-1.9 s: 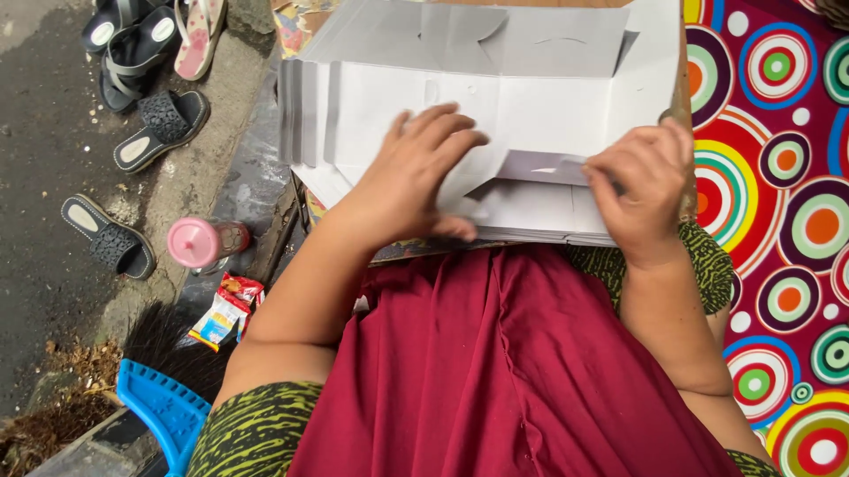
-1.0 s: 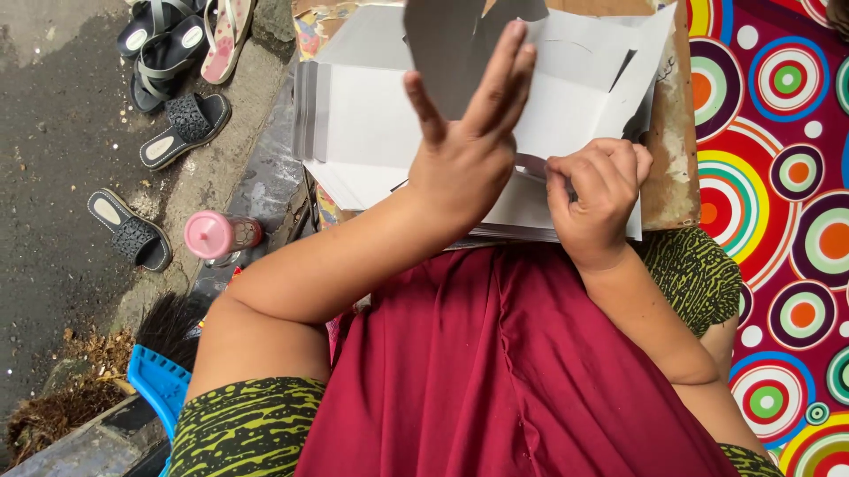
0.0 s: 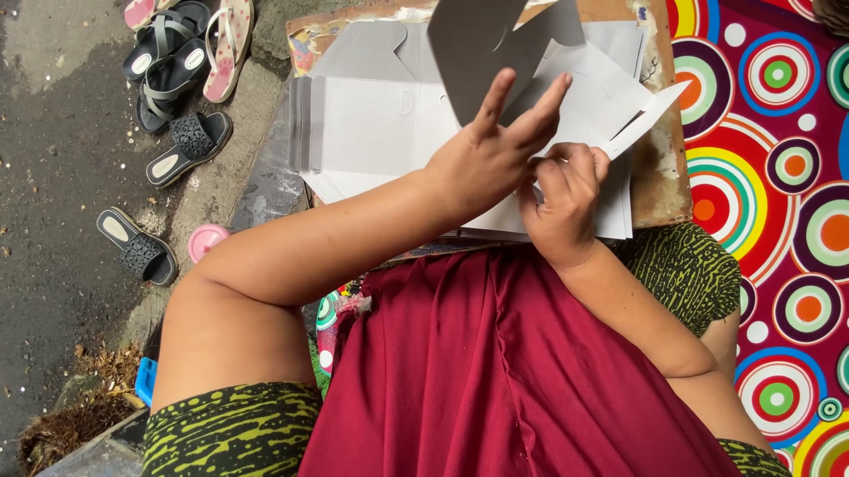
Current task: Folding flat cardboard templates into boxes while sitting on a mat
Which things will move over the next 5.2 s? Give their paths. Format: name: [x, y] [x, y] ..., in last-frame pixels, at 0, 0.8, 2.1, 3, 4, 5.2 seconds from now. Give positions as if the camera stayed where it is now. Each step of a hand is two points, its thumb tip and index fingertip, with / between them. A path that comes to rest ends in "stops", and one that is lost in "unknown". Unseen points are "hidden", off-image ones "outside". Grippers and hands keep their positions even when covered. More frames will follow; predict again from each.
white cardboard box template: [557, 93] [544, 147] [526, 124] [517, 132] [503, 135] [504, 129]
left hand: [521, 138]/[545, 103] [504, 149]/[512, 153] [417, 188]/[383, 96] [442, 148]/[422, 124] [482, 175]/[457, 148] [474, 186]/[465, 154]
right hand: [532, 171]/[537, 179] [571, 173]/[591, 180] [582, 178]/[590, 144] [583, 178]/[585, 178] [514, 187]/[523, 154] [494, 196]/[485, 171]

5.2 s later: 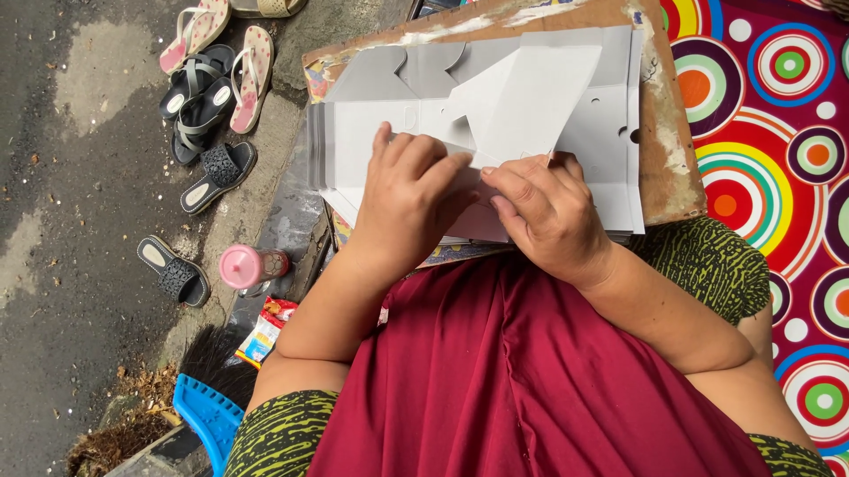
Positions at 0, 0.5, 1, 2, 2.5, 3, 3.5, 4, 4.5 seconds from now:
white cardboard box template: [497, 133] [493, 117] [547, 120] [532, 133] [534, 131] [535, 132] [531, 141] [541, 139] [541, 140]
left hand: [475, 189]/[463, 159] [491, 183]/[491, 163] [450, 73]/outside [455, 133]/[494, 69] [457, 128]/[497, 67] [460, 130]/[494, 69] [472, 154]/[492, 90] [500, 150]/[503, 83] [501, 144]/[507, 82]
right hand: [493, 196]/[482, 173] [519, 167]/[501, 157] [621, 206]/[619, 216] [595, 160]/[602, 97] [599, 148]/[600, 82] [584, 152]/[589, 91] [587, 167]/[588, 104] [608, 155]/[613, 88] [610, 159]/[614, 92]

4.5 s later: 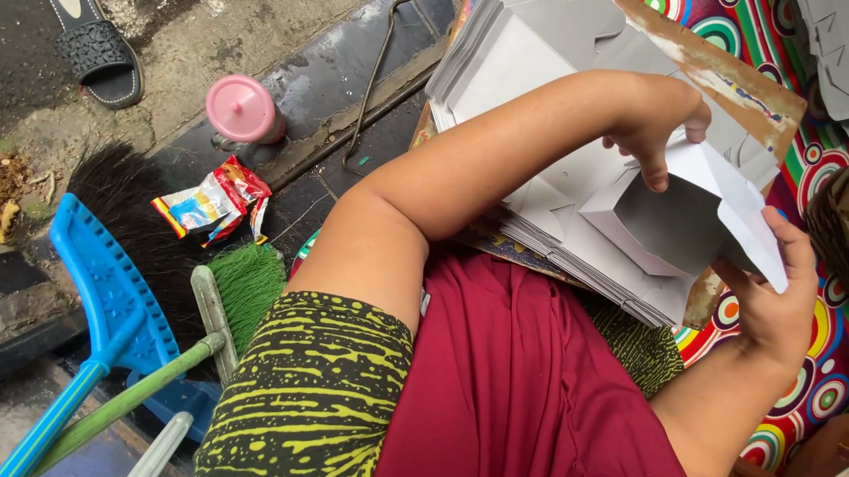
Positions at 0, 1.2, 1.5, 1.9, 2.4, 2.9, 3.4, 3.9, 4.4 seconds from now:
white cardboard box template: [683, 212] [673, 240] [678, 240] [676, 278] [690, 298] [696, 290] [695, 289] [691, 288] [704, 290]
left hand: [657, 194]/[691, 137] [652, 217]/[657, 162] [658, 220]/[634, 177] [630, 253]/[648, 234] [628, 311]/[669, 271] [649, 276]/[647, 290] [646, 273]/[647, 286] [652, 307]/[674, 264] [671, 271]/[684, 234]
right hand: [715, 264]/[768, 216] [741, 323]/[764, 193] [698, 215]/[699, 141] [726, 230]/[693, 195] [731, 252]/[725, 260] [729, 286]/[718, 277] [720, 280]/[720, 284] [711, 281]/[714, 277] [749, 316]/[718, 300]

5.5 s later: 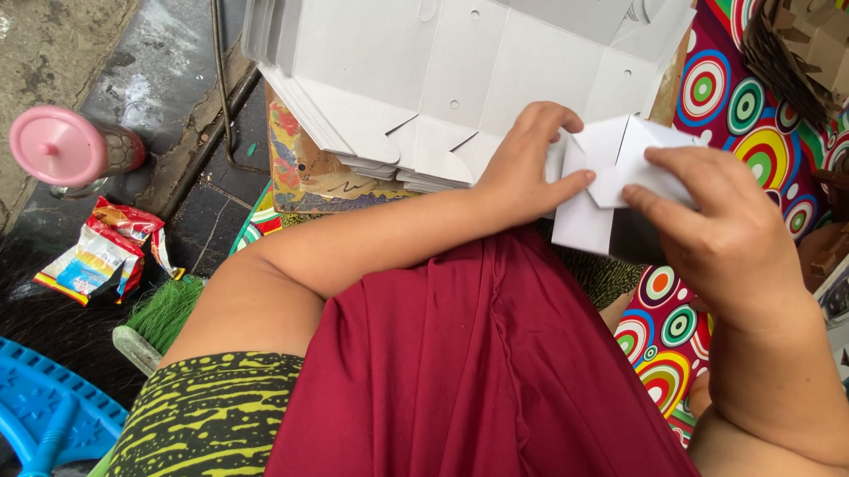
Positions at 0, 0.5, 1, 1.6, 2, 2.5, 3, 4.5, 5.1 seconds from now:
white cardboard box template: [624, 186] [643, 141] [648, 139] [656, 141] [643, 131] [648, 71] [627, 77] [609, 82] [571, 115]
left hand: [590, 180]/[581, 131] [617, 212]/[592, 94] [611, 209]/[587, 97] [609, 209]/[591, 101] [610, 225]/[581, 94] [586, 144]/[600, 49] [537, 127]/[577, 61] [553, 108]/[532, 41] [532, 135]/[521, 54]
right hand: [659, 190]/[632, 188] [667, 179]/[649, 174] [636, 181]/[631, 180] [626, 179]/[619, 176] [597, 224]/[606, 125] [691, 164]/[725, 88] [628, 159]/[670, 93] [617, 159]/[622, 113] [594, 144]/[674, 69]

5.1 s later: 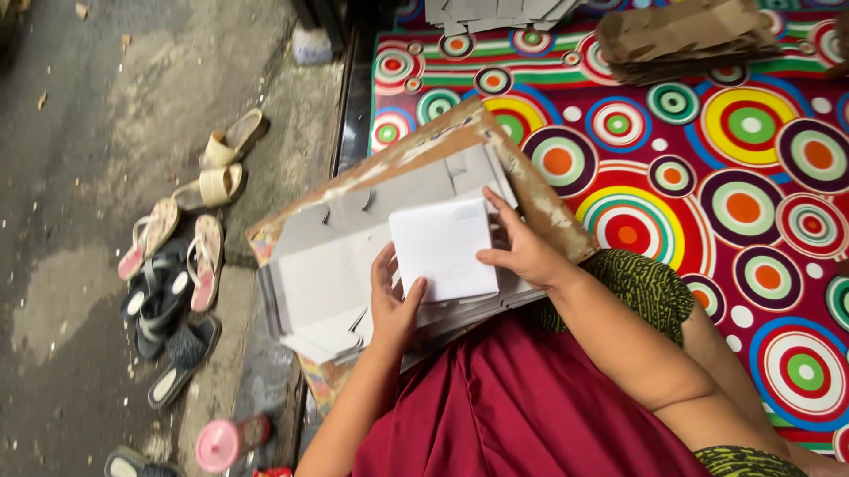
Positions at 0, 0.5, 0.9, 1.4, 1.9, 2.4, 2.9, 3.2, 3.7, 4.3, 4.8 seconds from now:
white cardboard box template: [444, 252] outside hidden hidden hidden hidden hidden hidden hidden hidden hidden
white cardboard box template: [371, 258] [371, 258] [371, 258] [398, 247] [404, 247] [412, 252] [413, 251] [414, 252] [413, 249] [412, 249] [415, 238]
left hand: [424, 280]/[391, 247] [442, 322]/[425, 274] [434, 313]/[425, 279] [423, 289]/[423, 290] [406, 281]/[406, 293] [428, 291]/[426, 299] [425, 289]/[427, 296] [433, 289]/[434, 295] [421, 330]/[401, 281] [374, 298]/[383, 309] [391, 283]/[389, 232]
right hand: [475, 255]/[488, 185] [675, 30]/[666, 29] [547, 192]/[532, 158] [504, 277]/[494, 255] [538, 283]/[529, 269] [486, 279]/[494, 283] [476, 282]/[485, 287] [469, 281]/[479, 284] [471, 277]/[472, 278] [474, 263]/[469, 264] [461, 275]/[456, 282]

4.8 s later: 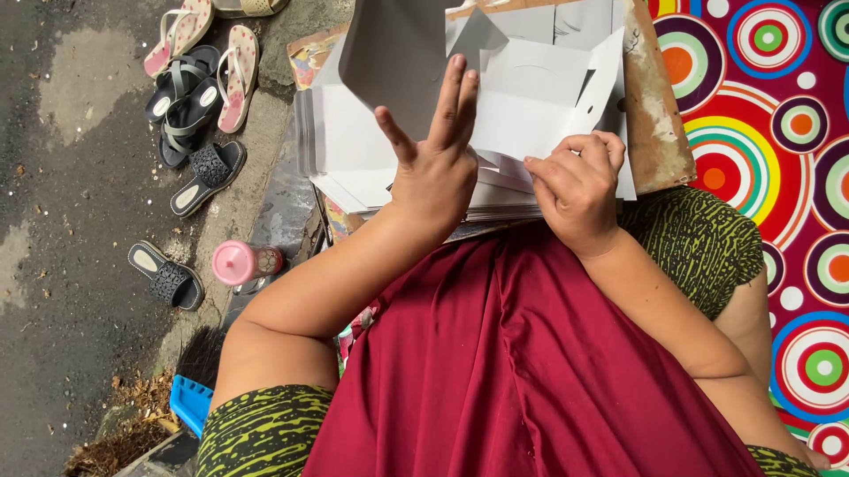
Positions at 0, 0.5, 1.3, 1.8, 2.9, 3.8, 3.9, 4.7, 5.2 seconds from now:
white cardboard box template: [484, 106] [496, 104] [519, 83] [553, 110] [485, 106] [484, 126] [479, 137] [480, 128] [479, 130]
left hand: [450, 146]/[469, 78] [468, 133]/[477, 102] [517, 144]/[546, 107] [521, 208]/[532, 140] [428, 154]/[395, 102] [440, 144]/[349, 111] [461, 178]/[391, 121] [453, 169]/[429, 174] [487, 191]/[455, 201]
right hand: [535, 160]/[527, 167] [535, 171]/[519, 182] [544, 156]/[543, 153] [568, 172]/[574, 166] [552, 174]/[569, 169] [523, 192]/[526, 193] [525, 190]/[526, 189] [504, 191]/[524, 190] [479, 185]/[501, 193]

